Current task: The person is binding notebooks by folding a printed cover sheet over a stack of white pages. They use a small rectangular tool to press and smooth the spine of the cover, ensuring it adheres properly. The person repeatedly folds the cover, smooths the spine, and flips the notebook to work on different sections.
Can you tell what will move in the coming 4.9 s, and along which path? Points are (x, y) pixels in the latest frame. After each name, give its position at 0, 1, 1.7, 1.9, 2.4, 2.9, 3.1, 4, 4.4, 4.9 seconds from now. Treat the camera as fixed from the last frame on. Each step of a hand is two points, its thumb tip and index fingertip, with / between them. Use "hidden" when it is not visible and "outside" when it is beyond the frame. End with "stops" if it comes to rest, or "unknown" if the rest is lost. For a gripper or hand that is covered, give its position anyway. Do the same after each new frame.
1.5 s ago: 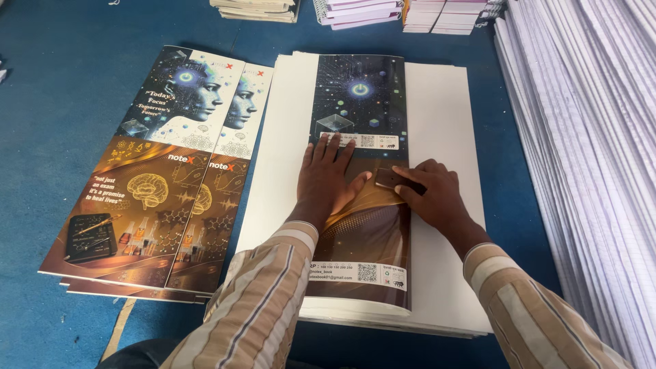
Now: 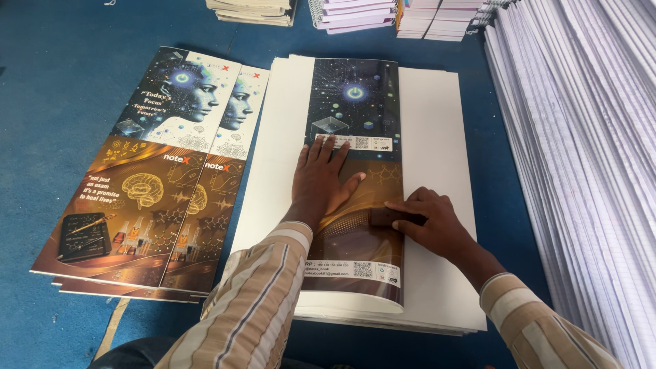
small dark brown rectangular smoothing tool: (398, 218) (397, 239) (401, 258) (403, 267) (404, 282) (406, 292) (406, 293) (401, 265) (398, 239) (443, 194)
right hand: (396, 226)/(387, 205) (396, 248)/(386, 227) (403, 273)/(386, 251) (407, 279)/(388, 257) (407, 291)/(391, 272) (411, 303)/(393, 286) (412, 304)/(393, 287) (397, 276)/(386, 257) (399, 248)/(389, 226) (437, 205)/(441, 185)

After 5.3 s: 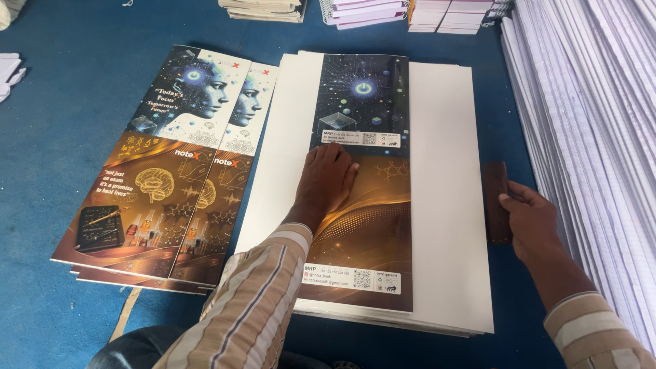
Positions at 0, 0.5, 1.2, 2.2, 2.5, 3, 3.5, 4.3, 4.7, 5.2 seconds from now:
small dark brown rectangular smoothing tool: (497, 203) (494, 218) hidden (493, 221) stops
printed notebook cover sheet with white inside: (361, 169) (361, 169) (361, 169) (361, 169) (360, 171) (360, 171) (361, 171) (337, 166) (322, 159) (287, 157)
left hand: (356, 166)/(348, 162) (353, 167)/(347, 161) (355, 167)/(347, 161) (359, 168)/(352, 159) (422, 178)/(369, 161) (422, 173)/(367, 149) (415, 170)/(365, 149) (374, 122)/(356, 130) (339, 109)/(333, 127) (295, 96)/(292, 96)
right hand: (502, 196)/(503, 183) (495, 210)/(496, 200) (435, 193)/(442, 182) (409, 192)/(410, 186) (419, 194)/(409, 186) (426, 202)/(408, 181) (426, 204)/(408, 187) stops

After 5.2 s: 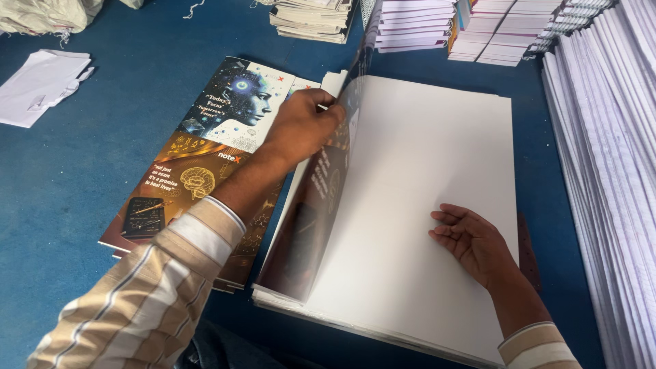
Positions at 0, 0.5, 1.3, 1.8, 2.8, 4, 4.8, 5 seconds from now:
printed notebook cover sheet with white inside: (324, 167) (279, 168) (211, 153) (190, 148) (200, 152) stops
left hand: (341, 110)/(337, 110) (259, 126)/(267, 119) (194, 119)/(204, 108) (161, 134)/(166, 112) (143, 129)/(148, 122) (309, 193)/(299, 172) (320, 197)/(300, 175) (320, 197)/(301, 175)

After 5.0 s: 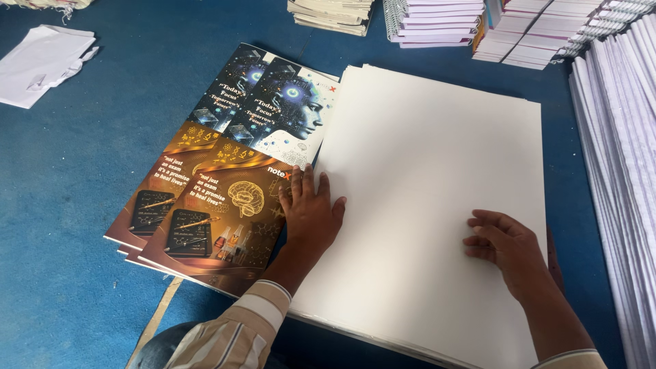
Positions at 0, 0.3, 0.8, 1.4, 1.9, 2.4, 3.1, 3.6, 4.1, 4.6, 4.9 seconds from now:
printed notebook cover sheet with white inside: (429, 200) (429, 200) (429, 200) (433, 199) (435, 199) (460, 200) (479, 200) (492, 203) (485, 199) (483, 199) (478, 195)
left hand: (341, 199)/(321, 175) (344, 201)/(322, 175) (343, 197)/(320, 187) (338, 181)/(322, 188) (332, 190)/(324, 172) (343, 196)/(337, 180) (355, 199)/(349, 181) (367, 200)/(360, 182) (372, 202)/(367, 184) (376, 205)/(368, 188) (374, 205)/(367, 190)
right hand: (478, 225)/(473, 214) (504, 235)/(529, 222) (524, 238)/(553, 245) (523, 236)/(553, 241) (540, 236)/(558, 237) (582, 235)/(597, 231) (622, 213)/(599, 208) (599, 193)/(604, 164) (551, 178)/(560, 158) (499, 178)/(515, 151) (485, 191)/(486, 153)

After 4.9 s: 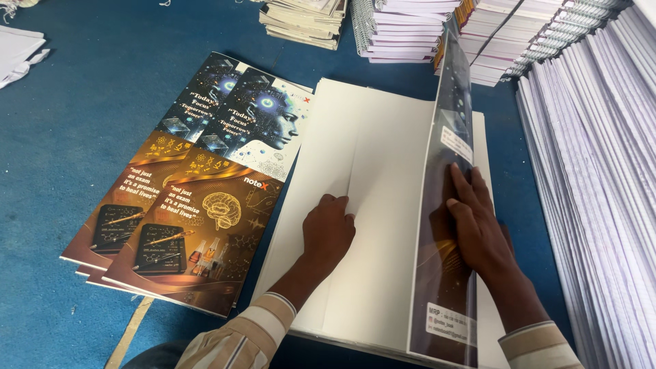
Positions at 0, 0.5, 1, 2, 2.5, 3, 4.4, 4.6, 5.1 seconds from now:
printed notebook cover sheet with white inside: (449, 208) (428, 195) (409, 193) (403, 195) (399, 196) (397, 198) (399, 203) stops
left hand: (350, 217)/(344, 202) (352, 217)/(345, 201) (359, 200)/(346, 202) (360, 218)/(342, 208) (354, 217)/(341, 207) (353, 217)/(341, 206) (370, 214)/(365, 205) (371, 207)/(369, 193) (369, 201)/(368, 192)
right hand: (455, 204)/(454, 168) (418, 211)/(441, 172) (389, 218)/(416, 175) (402, 218)/(419, 176) (395, 216)/(413, 177) (393, 218)/(409, 179) (390, 222)/(407, 187) stops

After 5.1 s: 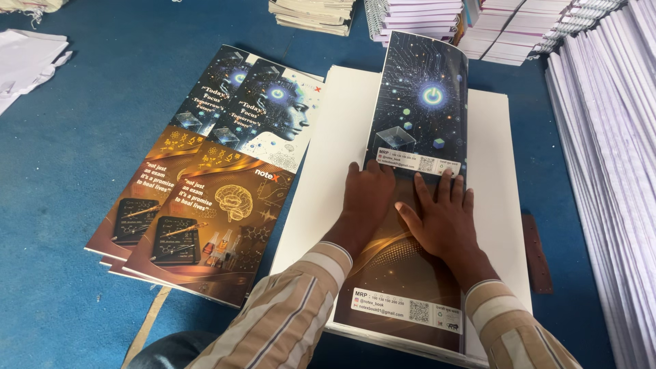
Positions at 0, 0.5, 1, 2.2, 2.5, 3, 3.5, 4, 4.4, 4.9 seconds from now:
small dark brown rectangular smoothing tool: (536, 253) (536, 253) (536, 253) (536, 253) (533, 253) (546, 221) (452, 207) (457, 215) (461, 195) (462, 174)
left hand: (381, 187)/(380, 178) (388, 185)/(382, 165) (394, 183)/(384, 163) (399, 185)/(395, 161) (407, 183)/(395, 159) (421, 192)/(395, 158) (419, 194)/(402, 157) stops
right hand: (401, 207)/(419, 175) (401, 206)/(430, 174) (412, 203)/(436, 178) (533, 242)/(548, 232) (527, 248)/(542, 244) (542, 222)/(555, 207) (452, 217)/(445, 190) (456, 224)/(449, 200) (460, 204)/(454, 180) (460, 184)/(455, 164)

